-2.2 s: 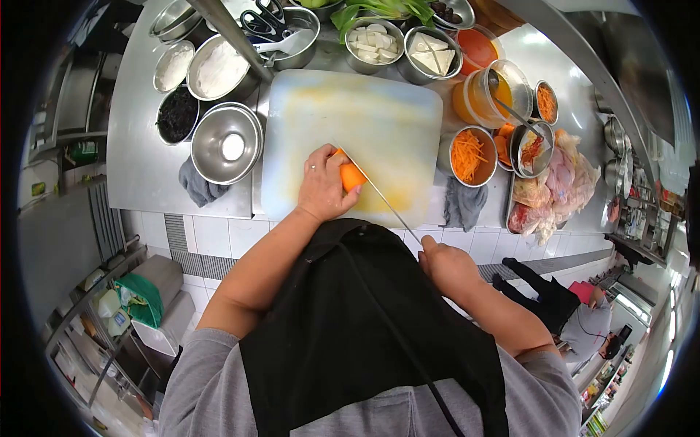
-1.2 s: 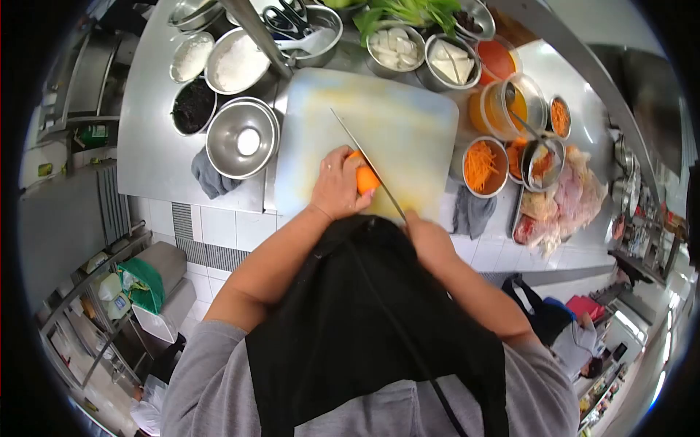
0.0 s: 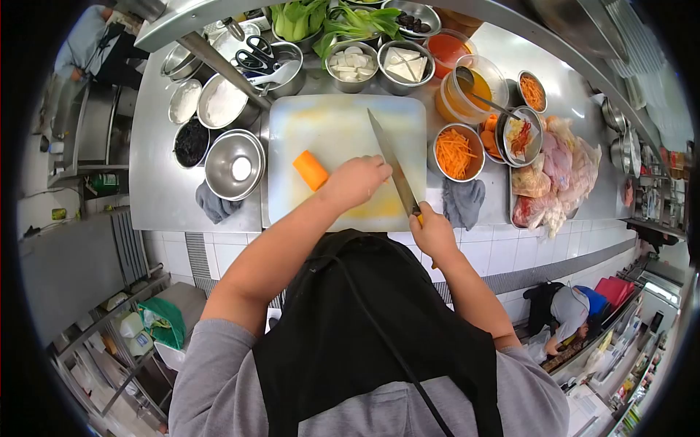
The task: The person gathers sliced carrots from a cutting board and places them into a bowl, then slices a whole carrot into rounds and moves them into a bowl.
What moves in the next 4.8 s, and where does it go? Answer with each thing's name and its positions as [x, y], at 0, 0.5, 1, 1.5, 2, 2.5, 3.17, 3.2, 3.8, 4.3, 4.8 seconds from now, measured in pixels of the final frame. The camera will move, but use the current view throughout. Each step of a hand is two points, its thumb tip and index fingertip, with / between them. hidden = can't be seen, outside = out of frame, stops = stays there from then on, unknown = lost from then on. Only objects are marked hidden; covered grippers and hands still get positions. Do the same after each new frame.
long knife with yellow handle: [401, 185] [388, 183] [385, 183] [381, 179] [376, 172] [377, 175] [371, 168] [370, 166] [377, 172] [400, 171] [402, 225]
small carrot slice: [370, 180] [381, 189] [382, 188] [380, 188] [380, 186] [378, 189] [378, 183] [379, 184] [372, 185] [358, 183] [382, 184]
left hand: [373, 181]/[381, 175] [377, 191]/[379, 182] [376, 191]/[377, 183] [376, 191]/[376, 183] [374, 192]/[372, 185] [371, 191]/[369, 184] [370, 190]/[368, 183] [370, 190]/[368, 184] [364, 190]/[363, 168] [368, 172]/[371, 164] [376, 183]/[385, 174]
right hand: [413, 213]/[421, 212] [402, 220]/[407, 215] [398, 221]/[402, 214] [394, 213]/[398, 207] [389, 212]/[393, 205] [391, 213]/[394, 205] [384, 208]/[388, 197] [384, 205]/[388, 195] [385, 203]/[392, 196] [394, 203]/[393, 198] [412, 247]/[413, 251]

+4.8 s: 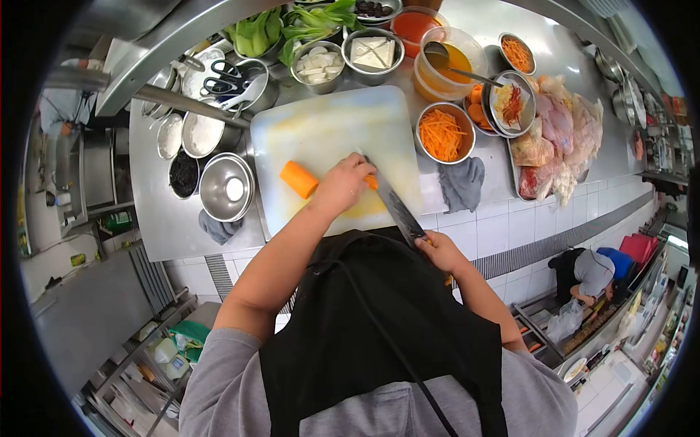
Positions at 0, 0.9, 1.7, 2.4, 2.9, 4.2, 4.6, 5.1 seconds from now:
long knife with yellow handle: [402, 216] [464, 185] [397, 217] [392, 218] [372, 194] [361, 182] [371, 188] [382, 209]
thick peeled carrot chunk: [299, 179] [299, 179] [350, 184] stops
left hand: [365, 180]/[372, 169] [341, 153]/[334, 124] [357, 198]/[347, 174] stops
right hand: [415, 238]/[418, 242] [473, 217]/[476, 220] [423, 255]/[427, 243] [421, 258]/[429, 254] [393, 226]/[402, 223] [380, 215]/[390, 213] [387, 223]/[395, 221] [400, 249]/[411, 247]

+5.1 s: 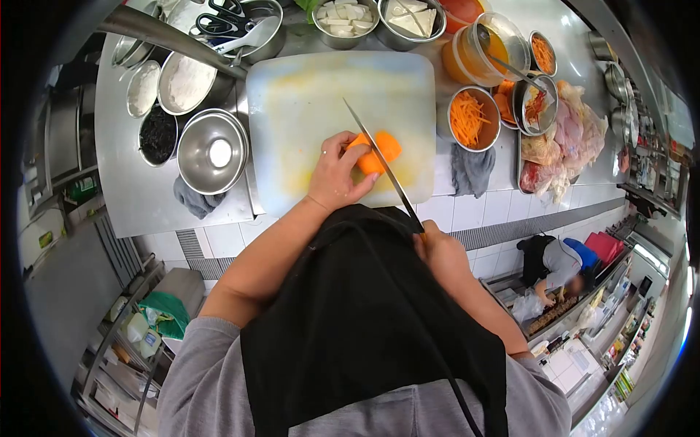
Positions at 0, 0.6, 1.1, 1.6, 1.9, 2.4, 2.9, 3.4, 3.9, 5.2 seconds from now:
long knife with yellow handle: [399, 189] [382, 159] [396, 183] [382, 162] [379, 155] [395, 176] [388, 177] [392, 182] [386, 173] [378, 158]
right hand: [416, 234]/[427, 233] [391, 195]/[401, 192] [409, 228]/[421, 228] [394, 205]/[404, 206] [389, 190]/[398, 187] [403, 217]/[416, 216] [401, 222]/[412, 222] [406, 229]/[419, 229] [397, 214]/[408, 214] [387, 204]/[397, 204]

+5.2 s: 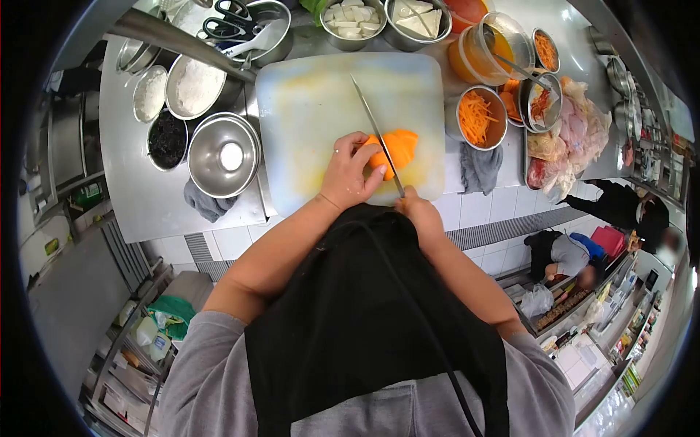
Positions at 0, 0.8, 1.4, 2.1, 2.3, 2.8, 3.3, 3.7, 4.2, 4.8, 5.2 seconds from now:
long knife with yellow handle: [388, 158] [395, 175] [404, 182] [388, 162] [391, 159] [403, 192] [396, 179] [391, 161] [401, 184] [405, 198] [407, 200]
right hand: [398, 203]/[408, 203] [405, 219]/[415, 219] [411, 219]/[424, 221] [396, 205]/[406, 204] [397, 194]/[407, 193] [415, 240]/[428, 241] [405, 221]/[415, 221] [398, 196]/[410, 193] [409, 223]/[423, 223] [418, 244]/[431, 243] [421, 247]/[433, 247]

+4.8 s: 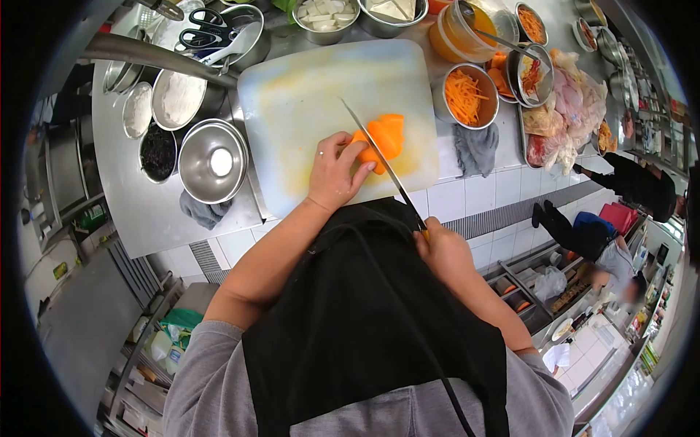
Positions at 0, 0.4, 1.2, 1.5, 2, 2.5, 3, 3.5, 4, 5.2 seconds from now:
long knife with yellow handle: [399, 187] [401, 188] [383, 162] [372, 148] [385, 162] [390, 176] [372, 153] [389, 171] stops
right hand: [417, 233]/[430, 230] [420, 236]/[432, 235] [396, 201]/[407, 200] [385, 181]/[396, 179] [402, 200]/[415, 197] [409, 216]/[421, 215] [388, 188]/[399, 189] [409, 213]/[421, 211] stops

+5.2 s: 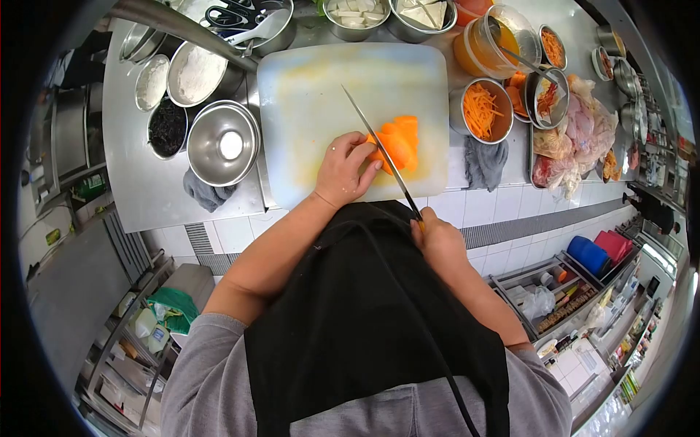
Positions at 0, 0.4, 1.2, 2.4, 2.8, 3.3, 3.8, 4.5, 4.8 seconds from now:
long knife with yellow handle: [398, 177] [390, 162] [399, 175] [399, 172] [404, 190] [390, 166] [398, 165] [396, 173] [387, 159]
right hand: [412, 221]/[425, 220] [406, 206]/[417, 206] [413, 218]/[426, 219] [412, 214]/[426, 215] [417, 235]/[431, 237] [402, 207]/[414, 208] [407, 205]/[422, 206] [411, 215]/[423, 216] [397, 189]/[409, 190]

